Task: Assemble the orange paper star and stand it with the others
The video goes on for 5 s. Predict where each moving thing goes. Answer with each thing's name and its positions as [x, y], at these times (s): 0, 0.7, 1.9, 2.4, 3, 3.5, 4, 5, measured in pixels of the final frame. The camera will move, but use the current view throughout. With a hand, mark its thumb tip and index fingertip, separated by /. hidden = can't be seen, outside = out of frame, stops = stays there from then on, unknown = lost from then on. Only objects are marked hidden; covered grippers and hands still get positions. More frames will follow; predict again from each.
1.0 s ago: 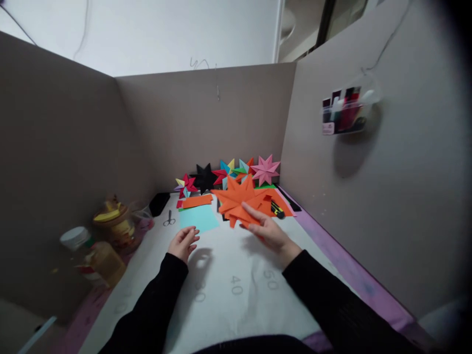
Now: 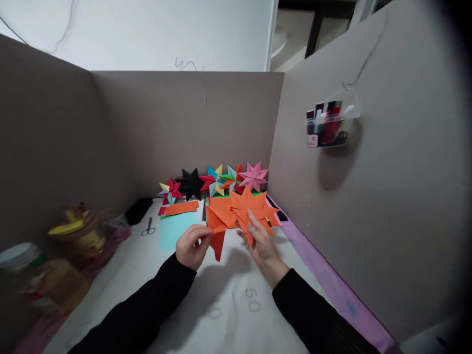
orange paper star: [251, 210] [209, 222] [195, 231] [191, 233] [193, 231] [193, 231] [190, 235] [190, 234]
folded orange paper module: [217, 229] [171, 273] [153, 275] [151, 275] [152, 277] [152, 281] [157, 279] [157, 280]
left hand: [211, 237]/[214, 233] [184, 270]/[173, 249] [165, 252]/[167, 247] [164, 250]/[166, 246] [166, 250]/[166, 247] [168, 253]/[169, 248] stops
right hand: [248, 223]/[251, 211] [193, 250]/[212, 221] [190, 264]/[197, 235] [188, 267]/[194, 238] [190, 265]/[196, 236] [190, 265]/[197, 235] [186, 271]/[191, 240] [186, 270]/[191, 240]

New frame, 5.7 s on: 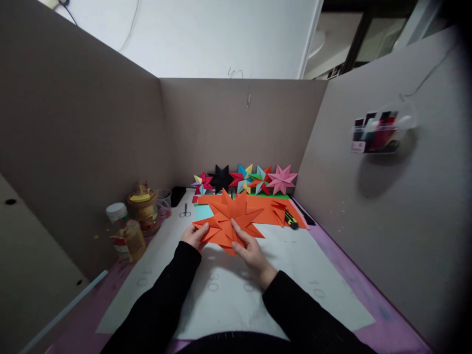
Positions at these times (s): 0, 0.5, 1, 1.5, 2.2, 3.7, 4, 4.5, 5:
orange paper star: [234, 216] [229, 220] [226, 223] [227, 221] [231, 218] [238, 214] [235, 214] [235, 214] [231, 218]
left hand: [210, 223]/[207, 223] [214, 225]/[211, 224] [214, 224]/[214, 223] [210, 223]/[207, 225] [203, 220]/[201, 225] [200, 221]/[198, 223] [203, 222]/[201, 225] stops
right hand: [233, 243]/[233, 221] [228, 248]/[227, 224] [228, 251]/[224, 226] [228, 248]/[225, 226] [232, 244]/[231, 222] [234, 243]/[237, 218] [234, 245]/[235, 219] [231, 247]/[233, 221] [229, 250]/[231, 222]

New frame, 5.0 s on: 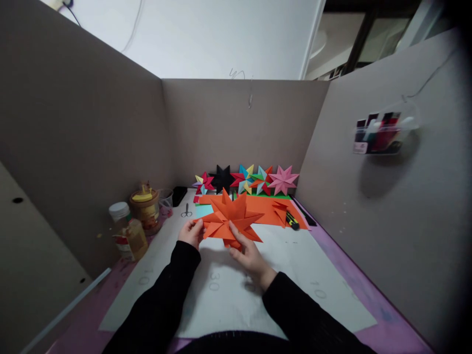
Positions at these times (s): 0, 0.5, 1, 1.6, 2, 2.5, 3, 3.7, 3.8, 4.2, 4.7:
orange paper star: [232, 218] [227, 222] [210, 219] [220, 228] [222, 228] [222, 229] [221, 230] [219, 233] [219, 233] [221, 231] [222, 230]
left hand: [205, 219]/[199, 224] [214, 223]/[212, 221] [200, 217]/[198, 215] [210, 223]/[204, 219] [204, 219]/[201, 220] [200, 217]/[195, 219] [206, 220]/[199, 219] [212, 223]/[201, 223] [212, 222]/[204, 224] [209, 221]/[199, 215] [212, 224]/[208, 222]
right hand: [230, 250]/[232, 222] [227, 254]/[226, 225] [234, 269]/[223, 232] [232, 245]/[222, 229] [230, 246]/[224, 227] [231, 248]/[223, 228] stops

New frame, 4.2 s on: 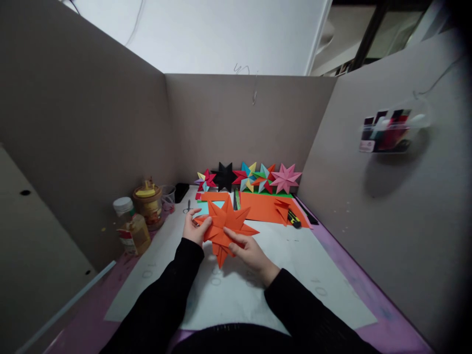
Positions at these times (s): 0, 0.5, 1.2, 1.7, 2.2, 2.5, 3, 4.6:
left hand: [211, 217]/[201, 211] [215, 220]/[210, 218] [211, 217]/[207, 214] [212, 218]/[209, 217] [212, 219]/[208, 219] stops

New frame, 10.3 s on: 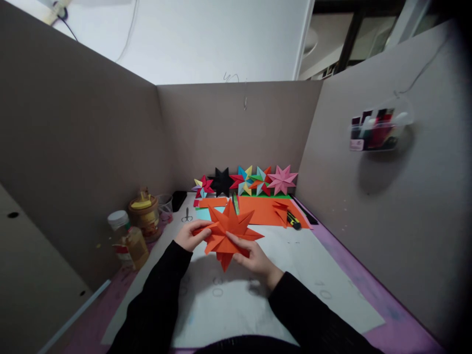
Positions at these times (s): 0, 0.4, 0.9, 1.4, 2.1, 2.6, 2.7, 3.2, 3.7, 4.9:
left hand: [210, 230]/[214, 225] [206, 225]/[207, 227] [208, 226]/[206, 230] [209, 224]/[205, 227] [208, 220]/[204, 221] [208, 221]/[204, 224] [209, 222]/[204, 224] [216, 224]/[202, 217] [218, 225]/[200, 212] [211, 228]/[212, 223]

